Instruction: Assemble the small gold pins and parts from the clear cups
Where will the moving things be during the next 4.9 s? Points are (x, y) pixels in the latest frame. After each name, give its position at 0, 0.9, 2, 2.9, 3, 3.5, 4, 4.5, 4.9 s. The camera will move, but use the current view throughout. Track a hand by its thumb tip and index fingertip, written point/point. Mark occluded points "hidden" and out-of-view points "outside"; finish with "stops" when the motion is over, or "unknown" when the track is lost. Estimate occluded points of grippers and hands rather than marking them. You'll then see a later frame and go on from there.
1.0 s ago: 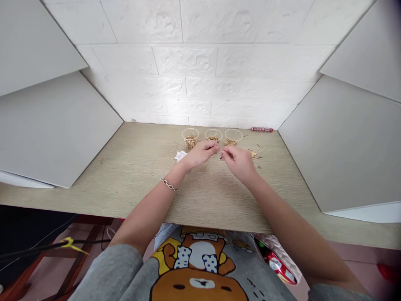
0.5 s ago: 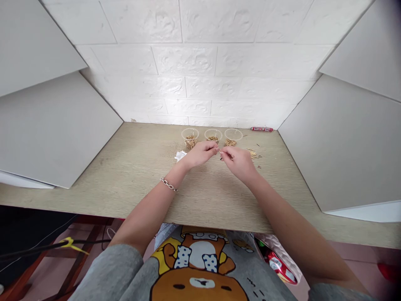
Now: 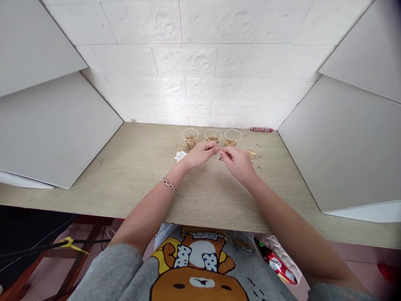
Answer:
left hand: (219, 149)/(215, 156) (218, 150)/(215, 157) (219, 150)/(216, 157) (221, 145)/(215, 155) (219, 146)/(217, 154) (221, 147)/(220, 150) stops

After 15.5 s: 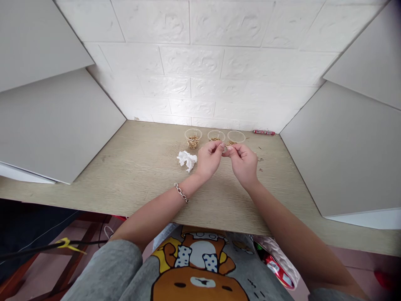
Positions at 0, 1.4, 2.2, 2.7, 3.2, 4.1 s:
right hand: (229, 147)/(227, 150) (229, 147)/(228, 149) (235, 140)/(232, 154) (226, 149)/(224, 149) (230, 146)/(227, 152) (232, 148)/(228, 149)

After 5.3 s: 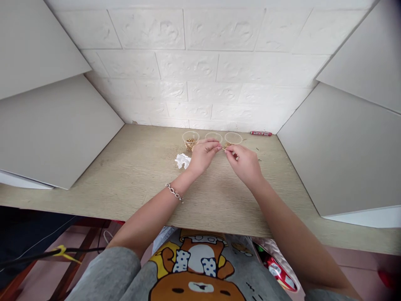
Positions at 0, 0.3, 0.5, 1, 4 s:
small gold pin: (224, 150) (224, 150) (224, 150) (224, 151) (283, 129)
right hand: (227, 152)/(224, 153) (227, 153)/(223, 155) (227, 153)/(224, 156) (227, 154)/(224, 158) (301, 121)/(290, 128)

